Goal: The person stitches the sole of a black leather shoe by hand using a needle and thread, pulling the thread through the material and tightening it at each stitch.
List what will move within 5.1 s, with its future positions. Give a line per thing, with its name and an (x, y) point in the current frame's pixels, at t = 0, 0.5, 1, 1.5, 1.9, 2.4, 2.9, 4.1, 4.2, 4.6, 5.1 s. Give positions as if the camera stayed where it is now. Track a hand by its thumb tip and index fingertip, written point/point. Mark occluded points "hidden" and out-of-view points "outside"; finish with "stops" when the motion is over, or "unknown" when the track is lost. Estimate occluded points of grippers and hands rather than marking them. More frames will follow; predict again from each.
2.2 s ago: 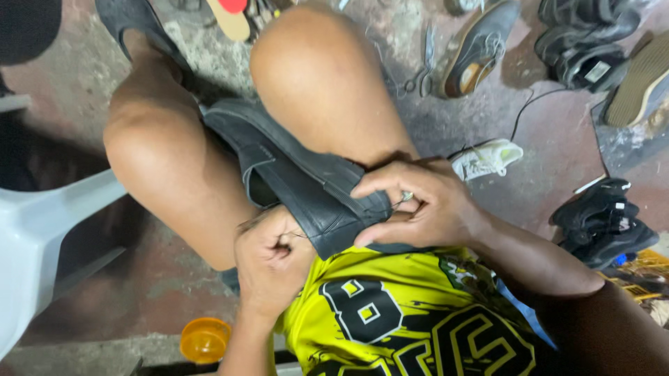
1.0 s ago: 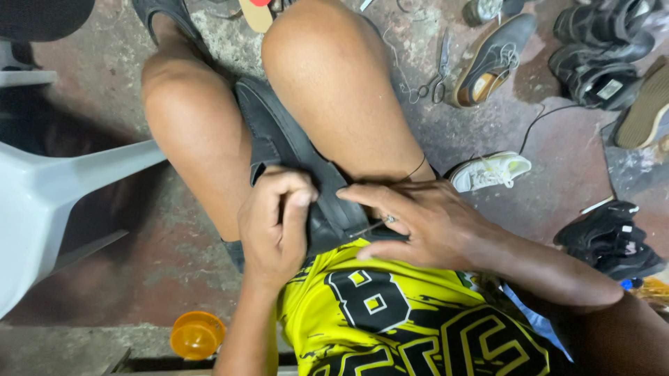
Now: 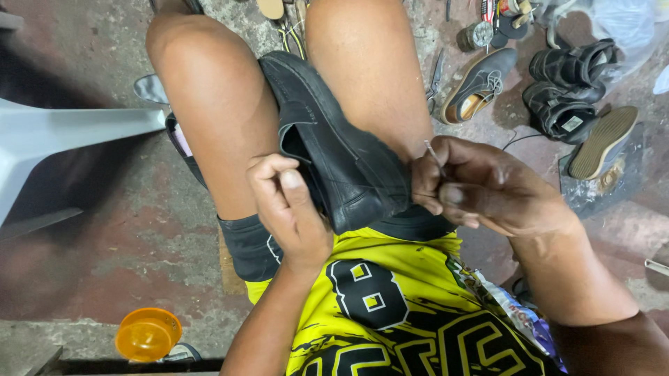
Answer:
black leather loafer: (329, 146) (329, 145) (321, 135) (318, 137) (307, 130) (314, 130) (293, 79) (288, 76) (287, 80) (284, 75) (291, 97)
stitching awl needle: (437, 162) (442, 171) (446, 178) (466, 174) (376, 189) (391, 186) (471, 87) (368, 163) (368, 163) (371, 163) (374, 163)
black thread: (376, 188) (426, 164) (407, 158) (406, 160) (416, 142) (427, 141) (421, 144) (385, 135) (385, 135) (385, 135) (252, 181)
left hand: (290, 170)/(297, 166) (337, 211)/(326, 205) (346, 200)/(343, 195) (335, 204)/(339, 188) (355, 206)/(353, 199) (328, 206)/(340, 181) (342, 166)/(329, 151) (357, 174)/(336, 158) (356, 174)/(338, 157) (349, 169)/(334, 148) (205, 196)/(201, 192)
right hand: (440, 200)/(435, 196) (498, 184)/(485, 175) (444, 178)/(451, 111) (423, 192)/(434, 204) (344, 186)/(370, 189) (351, 187)/(370, 192) (482, 102)/(467, 116) (410, 198)/(385, 154) (408, 192)/(381, 153) (387, 176)/(371, 157) (389, 162)/(399, 162)

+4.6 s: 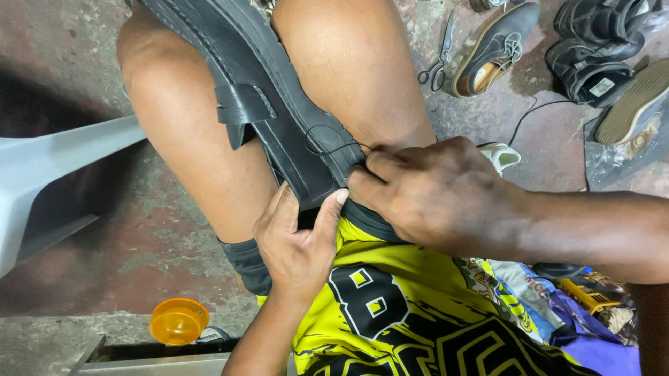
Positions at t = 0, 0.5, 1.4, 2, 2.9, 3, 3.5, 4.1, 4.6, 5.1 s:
black leather loafer: (261, 96) (274, 116) (275, 101) (274, 107) (274, 107) (274, 100) (272, 100) hidden hidden hidden
stitching awl needle: (366, 181) (370, 180) (367, 181) (386, 173) (413, 163) (383, 180) (386, 191) hidden hidden hidden
black thread: (334, 144) (237, 212) (342, 142) (339, 146) (366, 162) (365, 155) (330, 145) hidden hidden hidden
left hand: (342, 190)/(324, 168) (190, 232)/(185, 228) (288, 174)/(302, 172) (304, 196)/(315, 199) (265, 190)/(265, 170) (282, 205)/(273, 184) (311, 206)/(306, 199) (379, 161)/(381, 115) unknown
right hand: (384, 195)/(366, 176) (386, 180)/(397, 179) (382, 187)/(387, 179) (386, 203)/(379, 187) (396, 180)/(432, 153) (388, 189)/(427, 165) (360, 229)/(361, 160) (361, 173)/(347, 165) (442, 60)/(435, 39) (459, 127)/(461, 95)

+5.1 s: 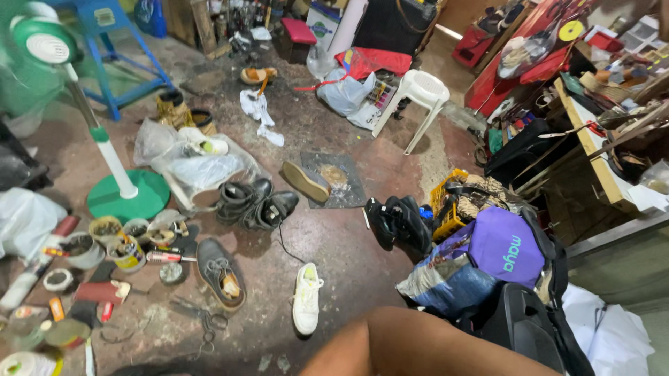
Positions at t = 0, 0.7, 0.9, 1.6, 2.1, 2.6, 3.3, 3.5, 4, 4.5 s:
stitching awl needle: hidden (224, 368) outside outside outside outside outside outside outside (225, 299)
black thread: hidden (222, 307) (199, 348) (205, 346) outside (201, 348) (192, 345) (198, 349) outside (241, 351)
left hand: (195, 349)/(149, 333) outside outside outside outside outside outside outside outside outside
right hand: (172, 337)/(158, 324) (239, 351)/(202, 339) outside outside outside outside outside outside outside (235, 329)/(243, 334)

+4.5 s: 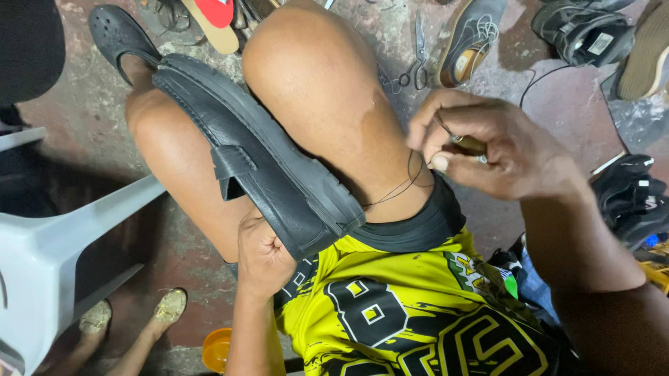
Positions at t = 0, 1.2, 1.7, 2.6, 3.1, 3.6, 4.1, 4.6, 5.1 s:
black leather loafer: (261, 157) (246, 149) (256, 153) (251, 149) (251, 148) (246, 149) stops
stitching awl needle: (454, 136) (329, 181) (402, 124) (410, 110) (415, 101) (371, 192) (338, 204) (333, 203) (341, 200)
black thread: (402, 186) (397, 147) (370, 162) (361, 200) (360, 165) (361, 195) (393, 159) (393, 159) (336, 187)
left hand: (302, 221)/(296, 229) (320, 214)/(319, 198) (296, 232)/(305, 212) (314, 231)/(307, 228) (309, 232)/(302, 228) (316, 222)/(307, 220) (313, 220)/(302, 228) (323, 219)/(300, 240) (312, 214)/(294, 241)
right hand: (428, 171)/(424, 181) (302, 205)/(327, 204) (399, 96)/(375, 115) (434, 87)/(430, 69) (422, 133)/(405, 125) (391, 196)/(369, 187) (375, 209)/(345, 196) (371, 222)/(337, 195) (352, 210)/(337, 197)

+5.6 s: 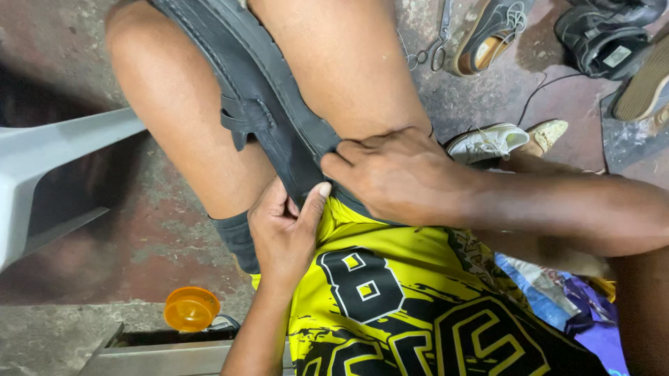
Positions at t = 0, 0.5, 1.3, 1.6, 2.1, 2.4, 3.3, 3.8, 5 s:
black leather loafer: (263, 99) (295, 96) (291, 126) (280, 129) (290, 139) (311, 133) (301, 134) (296, 116) (297, 122)
stitching awl needle: (376, 169) (387, 166) (370, 184) hidden hidden hidden (409, 178) (387, 201) (383, 217)
black thread: (297, 176) (218, 201) (439, 135) (432, 136) (430, 159) (451, 147) (381, 172) (376, 165) (399, 144)
left hand: (321, 187)/(307, 194) (276, 206)/(273, 188) (313, 190)/(316, 189) (319, 200)/(325, 195) (315, 217)/(311, 231) (330, 211)/(330, 219) (289, 204)/(275, 183) (347, 200)/(344, 192) (267, 186)/(271, 159)
right hand: (357, 183)/(345, 167) (383, 171)/(395, 166) (385, 190)/(383, 183) (404, 195)/(379, 182) (385, 241)/(387, 203) (404, 206)/(407, 190) (395, 195)/(416, 174) (381, 226)/(408, 197) (360, 235)/(373, 202)

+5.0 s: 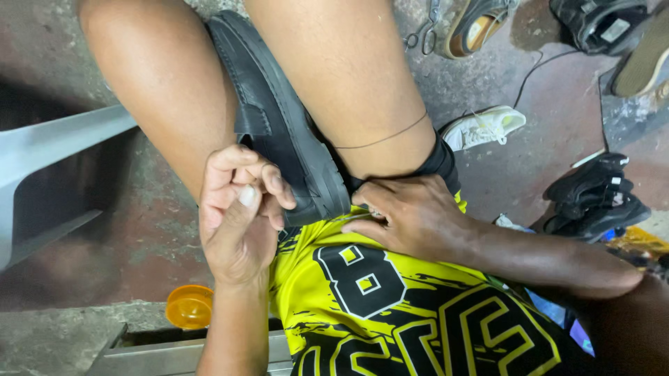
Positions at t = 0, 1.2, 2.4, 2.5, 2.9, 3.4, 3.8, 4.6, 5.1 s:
black leather loafer: (280, 125) (280, 125) (288, 146) (290, 140) (287, 143) (301, 159) (300, 153) (287, 153) (294, 154)
stitching awl needle: (371, 213) hidden (381, 192) (382, 191) (372, 199) (355, 176) (401, 198) (357, 187) (356, 176)
black thread: (382, 138) (368, 131) (363, 101) (364, 104) (365, 100) (398, 95) (387, 124) (388, 131) (400, 141)
left hand: (247, 188)/(250, 159) (367, 227)/(298, 135) (328, 210)/(295, 240) (267, 226)/(253, 265) (274, 226)/(270, 210) (326, 226)/(328, 217) (314, 220)/(313, 226) (330, 229)/(340, 200) (325, 223)/(333, 205)
right hand: (348, 232)/(361, 198) (570, 23)/(578, 7) (356, 237)/(351, 174) (351, 230)/(350, 169) (354, 242)/(345, 168) (372, 166)/(334, 140) (411, 200)/(415, 192) (340, 211)/(355, 214) (330, 193)/(349, 198)

